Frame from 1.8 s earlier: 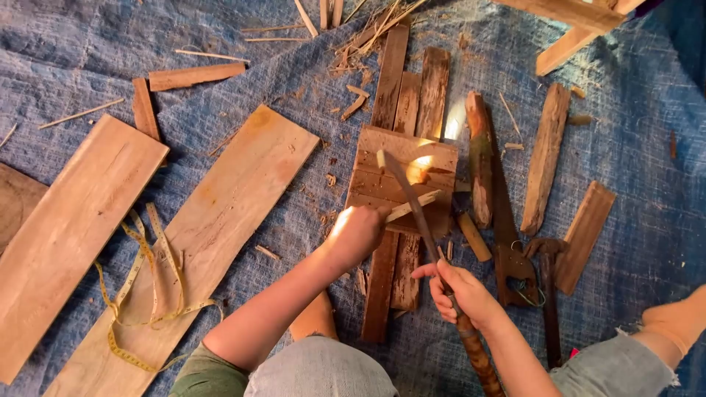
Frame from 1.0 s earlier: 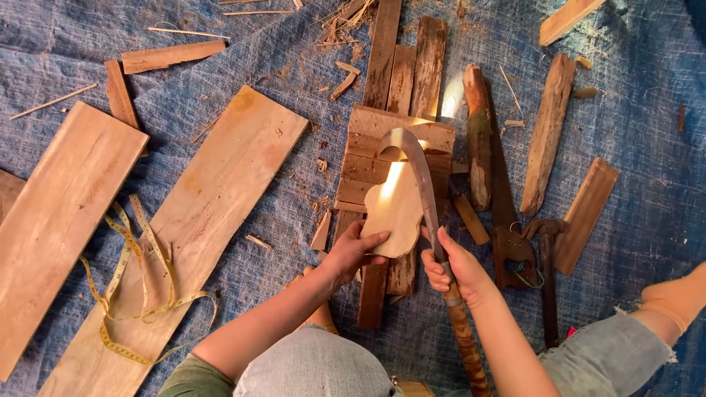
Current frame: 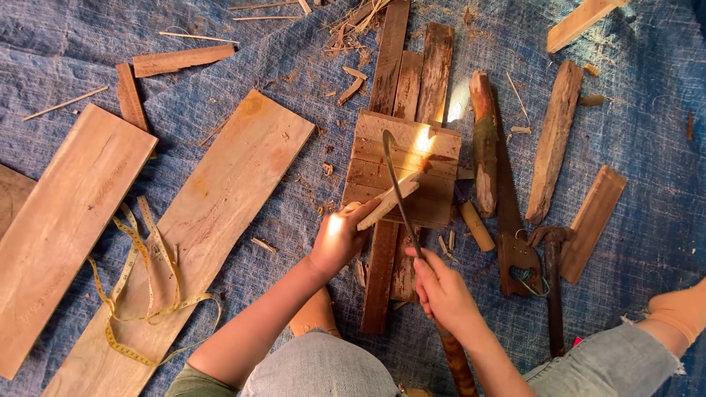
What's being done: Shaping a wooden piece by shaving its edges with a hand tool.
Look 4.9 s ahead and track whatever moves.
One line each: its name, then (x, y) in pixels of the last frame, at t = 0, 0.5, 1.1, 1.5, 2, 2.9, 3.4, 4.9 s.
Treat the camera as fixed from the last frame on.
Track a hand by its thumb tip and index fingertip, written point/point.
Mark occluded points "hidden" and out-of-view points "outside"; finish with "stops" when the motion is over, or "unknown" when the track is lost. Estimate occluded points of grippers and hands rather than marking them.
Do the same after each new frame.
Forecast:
scalloped flat wooden piece: (387, 203) (386, 196) (386, 197) (385, 194) (366, 171) (385, 188) (385, 189) (381, 195)
hooked machete with wooden handle: (421, 258) (417, 264) (419, 259) (419, 260) (449, 255) stops
left hand: (365, 230)/(379, 200) (361, 215)/(377, 193) (360, 209)/(374, 198) (365, 208)/(370, 196) (359, 208)/(375, 192) (361, 212)/(360, 195) (371, 222)/(364, 200) (374, 224)/(364, 204)
right hand: (419, 263)/(404, 252) (420, 273)/(402, 268) (417, 256)/(401, 262) (421, 251)/(400, 262) (430, 250)/(452, 226) (426, 220)/(408, 226) (418, 214)/(413, 213) (415, 216)/(413, 216)

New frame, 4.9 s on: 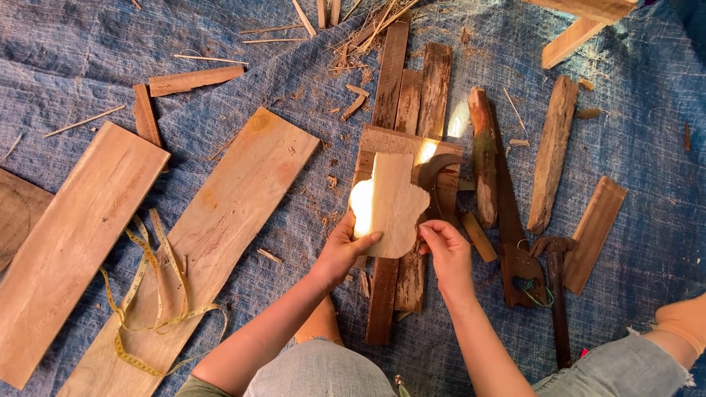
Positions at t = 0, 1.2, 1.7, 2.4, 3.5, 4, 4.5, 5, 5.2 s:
scalloped flat wooden piece: (388, 206) (383, 228) (364, 228) (337, 206) (363, 205) (393, 194) (410, 193) (408, 197) (408, 199)
hooked machete with wooden handle: (450, 268) (460, 277) (431, 271) (402, 263) (412, 260) (437, 252) (448, 252) (442, 254) (448, 251)
left hand: (381, 235)/(372, 216) (367, 247)/(366, 239) (342, 235)/(348, 223) (315, 217)/(321, 200) (348, 218)/(346, 203) (387, 204)/(382, 189) (386, 212)/(392, 193) stops
right hand: (422, 228)/(420, 227) (447, 276)/(442, 262) (424, 261)/(409, 265) (395, 256)/(386, 257) (407, 260)/(398, 260) (433, 247)/(421, 254) (445, 252)/(434, 250) (437, 250)/(427, 252) (445, 249)/(432, 250)

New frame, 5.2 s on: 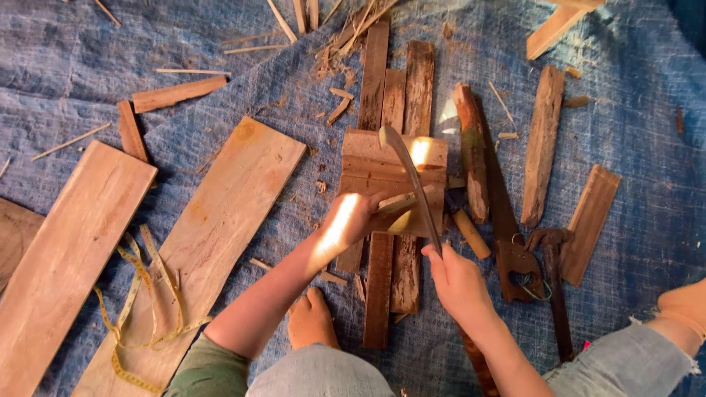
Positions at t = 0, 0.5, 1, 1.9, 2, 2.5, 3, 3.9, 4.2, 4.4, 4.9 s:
scalloped flat wooden piece: (399, 202) (400, 200) (401, 201) (394, 210) (397, 211) (404, 235) (400, 260) (407, 253) (405, 260) (403, 262) (414, 242)
hooked machete with wooden handle: (439, 254) (443, 252) (455, 248) (450, 254) (465, 246) (456, 261) stops
left hand: (383, 217)/(387, 198) (381, 211)/(385, 194) (380, 211)/(388, 195) (379, 222)/(383, 201) (380, 226)/(382, 213) (388, 250)/(390, 237) (389, 247)/(388, 242) (391, 249)/(396, 245) (392, 247)/(396, 249) (392, 245)/(398, 246) (382, 236)/(377, 206)
right hand: (436, 251)/(425, 252) (438, 254)/(428, 252) (444, 255)/(435, 249) (440, 259)/(424, 263) (456, 258)/(439, 259) (456, 246)/(472, 215) (417, 244)/(419, 229) (420, 245)/(421, 234) (423, 246)/(424, 234) (430, 245)/(433, 232) (465, 234)/(467, 225)

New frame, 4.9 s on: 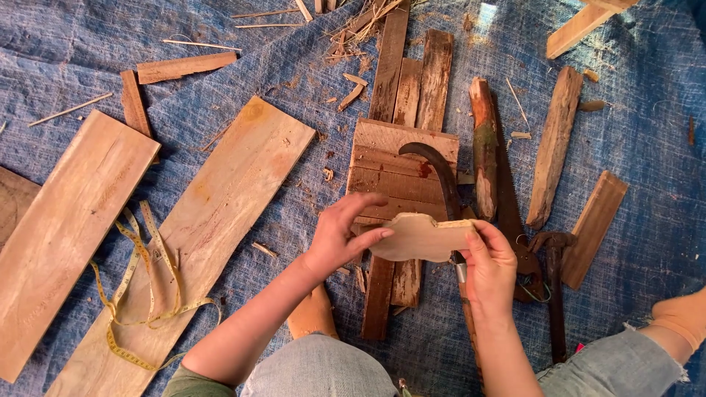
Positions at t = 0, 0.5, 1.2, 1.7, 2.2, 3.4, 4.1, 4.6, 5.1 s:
scalloped flat wooden piece: (419, 238) (409, 245) (389, 207) (379, 201) (383, 201) (355, 201) (338, 183) (351, 180) (357, 180)
hooked machete with wooden handle: (459, 259) (459, 259) (459, 259) (460, 259) (431, 269) (414, 276) (393, 264) (398, 255) (405, 252)
left hand: (389, 231)/(384, 200) (385, 239)/(385, 215) (393, 243)/(397, 240) (368, 234)/(377, 213) (364, 220)/(366, 211) (331, 218)/(342, 208) (322, 202)/(315, 196) (329, 197)/(322, 194) (329, 193)/(328, 194)
right hand: (470, 233)/(473, 223) (445, 255)/(450, 242) (371, 283)/(380, 253) (460, 264)/(442, 258) (422, 301)/(426, 267) (410, 306)/(407, 278) (391, 285)/(386, 273) (396, 279)/(393, 266) (405, 280)/(401, 263)

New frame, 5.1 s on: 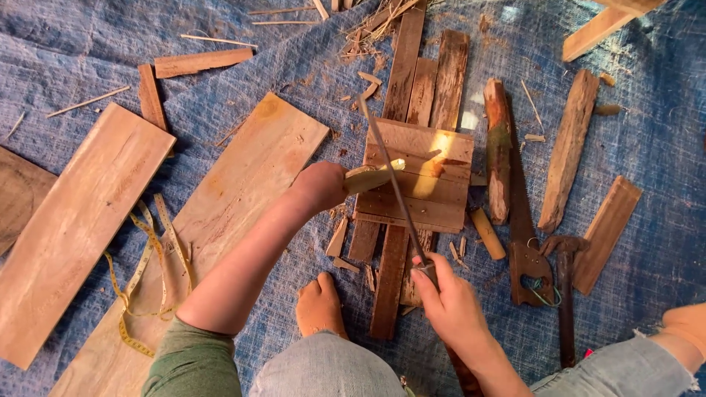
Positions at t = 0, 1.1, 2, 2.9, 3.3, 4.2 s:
hooked machete with wooden handle: (419, 249) (406, 241) (406, 231) (407, 226) (418, 225) (408, 228)
right hand: (417, 277)/(414, 261) (404, 250)/(402, 251) (402, 239)/(402, 243) (401, 239)/(404, 241) (411, 242)/(410, 245) (405, 245)/(398, 244)

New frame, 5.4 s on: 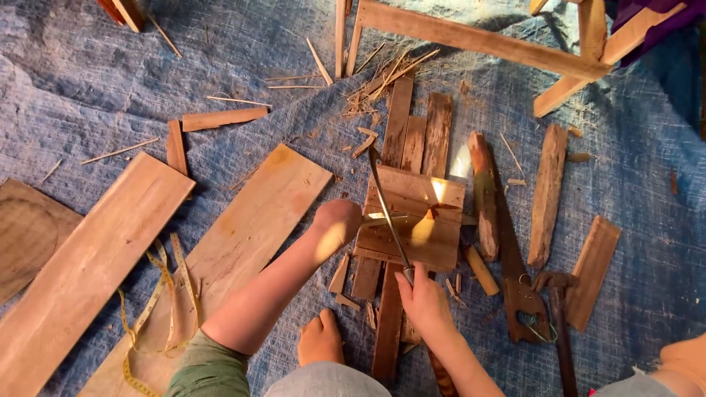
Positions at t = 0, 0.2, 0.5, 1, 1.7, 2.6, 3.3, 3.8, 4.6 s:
left hand: (367, 220)/(347, 226) (370, 222)/(348, 225) (371, 224)/(345, 229) (357, 225)/(351, 231) (354, 226)/(346, 229) (353, 218)/(352, 226) (344, 215)/(344, 223) (340, 217)/(342, 221) (346, 215)/(346, 221)
right hand: (400, 278)/(415, 266) (402, 277)/(404, 275) (400, 280)/(399, 273) (400, 278)/(401, 287) (404, 272)/(394, 280) (411, 267)/(402, 280) (399, 263)/(393, 277) stops

